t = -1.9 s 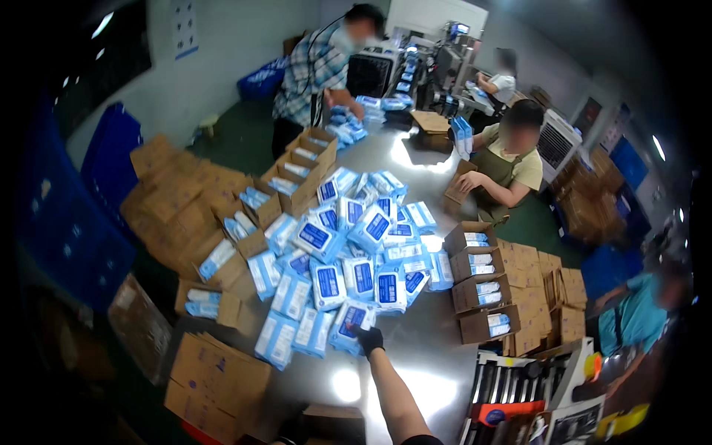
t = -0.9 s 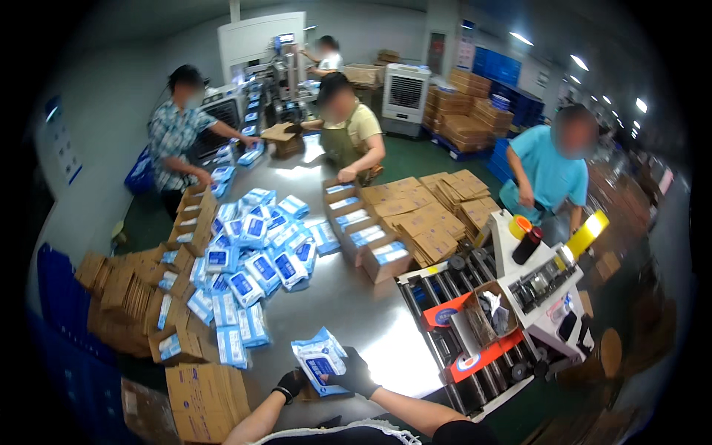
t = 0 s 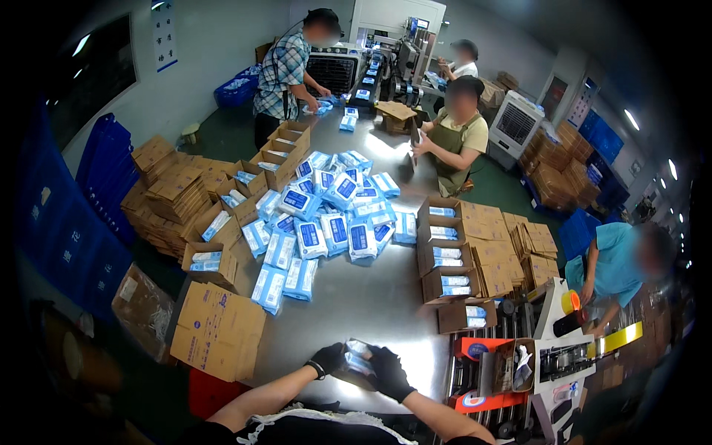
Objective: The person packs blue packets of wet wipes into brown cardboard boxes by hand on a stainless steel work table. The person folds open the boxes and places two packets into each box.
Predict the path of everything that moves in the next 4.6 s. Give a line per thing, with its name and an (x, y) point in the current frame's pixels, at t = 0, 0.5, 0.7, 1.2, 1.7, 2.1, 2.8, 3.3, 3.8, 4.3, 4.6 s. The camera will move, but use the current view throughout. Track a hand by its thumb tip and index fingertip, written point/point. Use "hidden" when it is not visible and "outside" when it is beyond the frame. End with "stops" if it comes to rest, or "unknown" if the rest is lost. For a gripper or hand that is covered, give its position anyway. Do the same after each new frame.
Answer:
pair of blue wet wipe packets: (358, 357) (369, 369) (360, 371) (357, 372) hidden hidden hidden hidden hidden hidden hidden
brown cardboard box: (355, 369) (370, 370) (364, 369) (360, 373) (356, 368) (380, 375) hidden hidden hidden hidden hidden
brown cardboard box of wipes: (465, 316) (465, 316) (465, 316) (465, 316) (465, 316) (465, 316) (471, 317) (372, 355) (380, 350) (455, 374) (463, 370)
left hand: (344, 354)/(342, 352) (346, 360)/(344, 353) (350, 368)/(353, 362) (351, 381)/(350, 372) (345, 373)/(340, 356) (348, 383)/(350, 375) (354, 387)/(354, 381) (350, 354)/(345, 352) (356, 359)/(349, 347) (433, 379)/(436, 372) (436, 296)/(432, 280)
right hand: (363, 374)/(365, 354) (378, 393)/(394, 380) (355, 395)/(363, 378) (360, 383)/(357, 375) (356, 345)/(367, 334) (353, 379)/(367, 354) (454, 326)/(455, 332) (381, 360)/(395, 356) (360, 341)/(363, 330) (431, 387)/(445, 367) (451, 386)/(465, 372)

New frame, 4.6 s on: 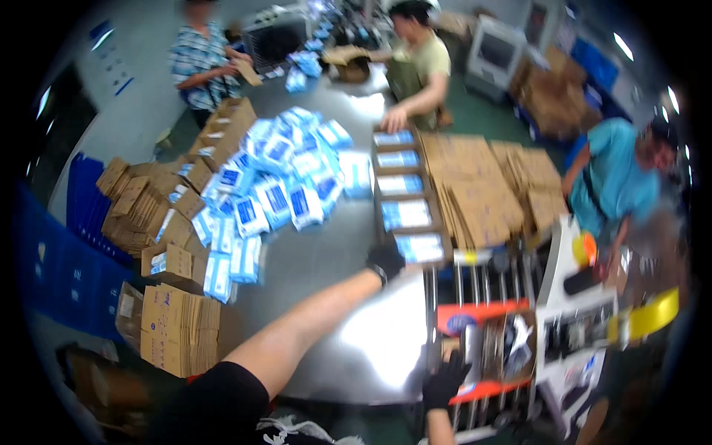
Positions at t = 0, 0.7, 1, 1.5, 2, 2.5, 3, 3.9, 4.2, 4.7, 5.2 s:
brown cardboard box of wipes: (417, 248) (334, 343) (316, 341) (374, 355) (435, 359) hidden hidden hidden hidden hidden hidden
brown cardboard box of wipes: (405, 214) (405, 214) (405, 214) (405, 214) (386, 248) (297, 357) (302, 351) (444, 356) (453, 357) hidden hidden
brown cardboard box of wipes: (399, 185) (399, 185) (399, 185) (399, 185) (399, 185) (399, 185) (399, 185) (404, 202) (332, 312) (293, 359) (322, 361)
left hand: (404, 260)/(398, 239) (316, 356)/(317, 349) (316, 345)/(302, 334) (352, 273)/(350, 243) (355, 260)/(347, 257) (288, 387)/(281, 374) (315, 357)/(305, 341) (376, 207)/(372, 209) (293, 327)/(288, 325) (300, 379)/(303, 363) (311, 374)/(310, 365)
right hand: (432, 372)/(448, 354) (322, 363)/(326, 353) (298, 326)/(304, 315) (341, 365)/(352, 345) (409, 372)/(420, 351) (293, 384)/(299, 365) (287, 328)/(295, 313) (400, 364)/(414, 343) (367, 357)/(389, 339) (318, 368)/(313, 358) (294, 372)/(301, 352)

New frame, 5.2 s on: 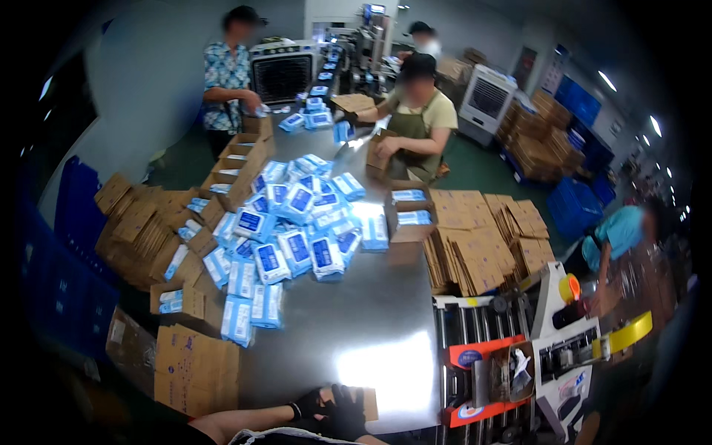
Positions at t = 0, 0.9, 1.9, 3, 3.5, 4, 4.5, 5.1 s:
brown cardboard box of wipes: (413, 221) (411, 254) (358, 377) (373, 374) (390, 385) (438, 391) (463, 389) hidden
brown cardboard box of wipes: (408, 197) (408, 197) (408, 197) (408, 197) (431, 291) (400, 292) (374, 348) (350, 391)
left hand: (330, 414)/(327, 406) (392, 269)/(384, 272) (352, 397)/(355, 379) (328, 376)/(333, 381) (435, 289)/(428, 270) (441, 258)/(420, 256) (408, 323)/(390, 325) (346, 361)/(336, 358)
right hand: (320, 414)/(324, 395) (421, 372)/(436, 362) (367, 396)/(357, 379) (340, 386)/(352, 366) (350, 397)/(359, 371) (406, 406)/(412, 381) (391, 395)/(405, 369) (370, 381)/(375, 379)

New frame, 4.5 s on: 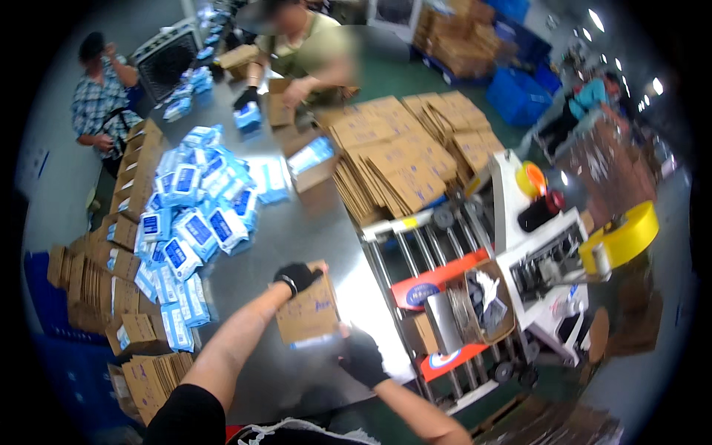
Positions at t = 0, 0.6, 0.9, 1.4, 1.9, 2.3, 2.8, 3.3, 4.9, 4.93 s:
brown cardboard box of wipes: (308, 308) (307, 361) (272, 339) (258, 363) (280, 355) (405, 333) hidden hidden hidden hidden
brown cardboard box of wipes: (133, 333) (133, 333) (133, 333) (133, 333) (133, 333) (133, 333) (133, 333) (136, 339) (298, 336) (308, 338)
brown cardboard box of wipes: (117, 298) (117, 298) (117, 298) (117, 298) (117, 298) (117, 298) (117, 298) (117, 298) (228, 320) (238, 321)
brown cardboard box of wipes: (116, 261) (116, 261) (116, 261) (116, 261) (116, 261) (116, 261) (116, 261) (116, 261) (203, 296) (209, 296)
brown cardboard box of wipes: (116, 231) (116, 231) (116, 231) (116, 231) (116, 231) (116, 231) (116, 231) (116, 231) (167, 307) (171, 307)
left hand: (328, 270)/(315, 276) (290, 330)/(284, 329) (247, 338)/(255, 339) (256, 369)/(252, 364) (255, 353)/(252, 343) (393, 347)/(393, 340) (231, 385)/(225, 375) (98, 342)/(89, 333) (183, 293)/(186, 297) (187, 295)/(190, 299)
right hand: (342, 358)/(343, 326) (316, 347)/(322, 342) (273, 327)/(288, 323) (259, 391)/(266, 374) (235, 359)/(237, 342) (392, 354)/(396, 328) (301, 420)/(293, 408) (131, 342)/(112, 329) (239, 318)/(241, 315) (250, 322)/(252, 318)

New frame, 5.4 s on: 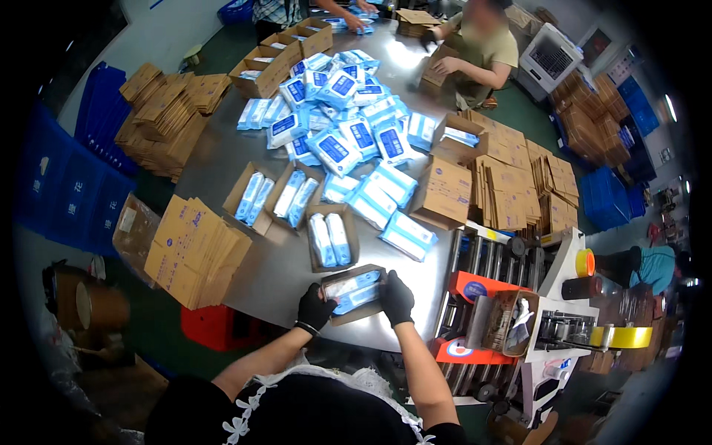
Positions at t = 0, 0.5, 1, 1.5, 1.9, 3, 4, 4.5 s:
brown cardboard box of wipes: (356, 294) (376, 298) (399, 313) (455, 319) hidden hidden hidden hidden
brown cardboard box of wipes: (330, 238) (330, 238) (330, 238) (354, 267) (359, 285) (434, 311) hidden hidden
brown cardboard box of wipes: (295, 197) (295, 197) (295, 197) (295, 197) (295, 197) (291, 203) (339, 282) (366, 298)
left hand: (335, 298)/(319, 294) (365, 315)/(357, 295) (385, 317)/(383, 303) (343, 291)/(343, 287) (338, 311)/(337, 290) (293, 222)/(290, 216) (322, 296)/(321, 278) (300, 252)/(293, 234)
right hand: (383, 284)/(392, 282) (385, 315)/(392, 306) (380, 315)/(394, 296) (416, 311)/(432, 301) (370, 299)/(375, 292) (403, 313)/(415, 293) (339, 304)/(342, 293) (337, 306)/(350, 286)

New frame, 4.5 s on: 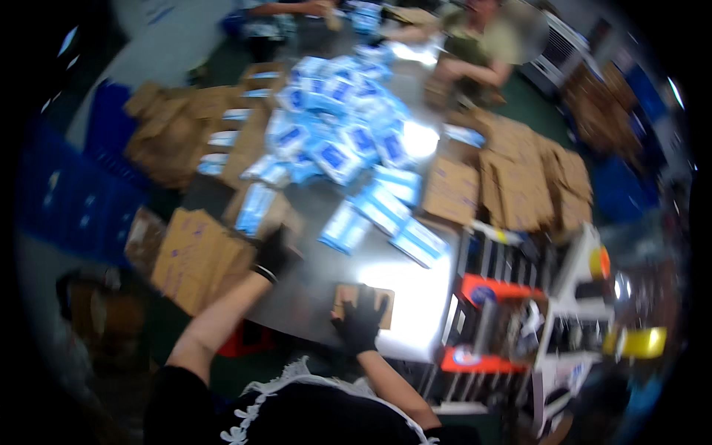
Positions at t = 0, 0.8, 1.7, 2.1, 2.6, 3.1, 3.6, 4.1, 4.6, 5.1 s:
brown cardboard box of wipes: (364, 305) (453, 319) hidden hidden hidden hidden hidden hidden hidden hidden
brown cardboard box of wipes: (258, 211) (366, 307) (361, 290) (381, 313) (463, 330) hidden hidden hidden hidden hidden
left hand: (299, 261)/(291, 243) (338, 329)/(341, 327) (348, 294)/(335, 270) (348, 312)/(348, 294) (364, 320)/(362, 314) (336, 329)/(337, 317) (250, 324)/(258, 316) (174, 255)/(199, 230) (209, 143)/(207, 127) (256, 92)/(258, 90)
right hand: (336, 314)/(347, 293) (428, 324)/(445, 308) (359, 292)/(365, 284) (346, 318)/(357, 295) (428, 326)/(446, 305) (321, 278)/(327, 270) (185, 300)/(188, 291) (156, 279)/(157, 270) (209, 164)/(204, 144) (223, 157)/(223, 158)

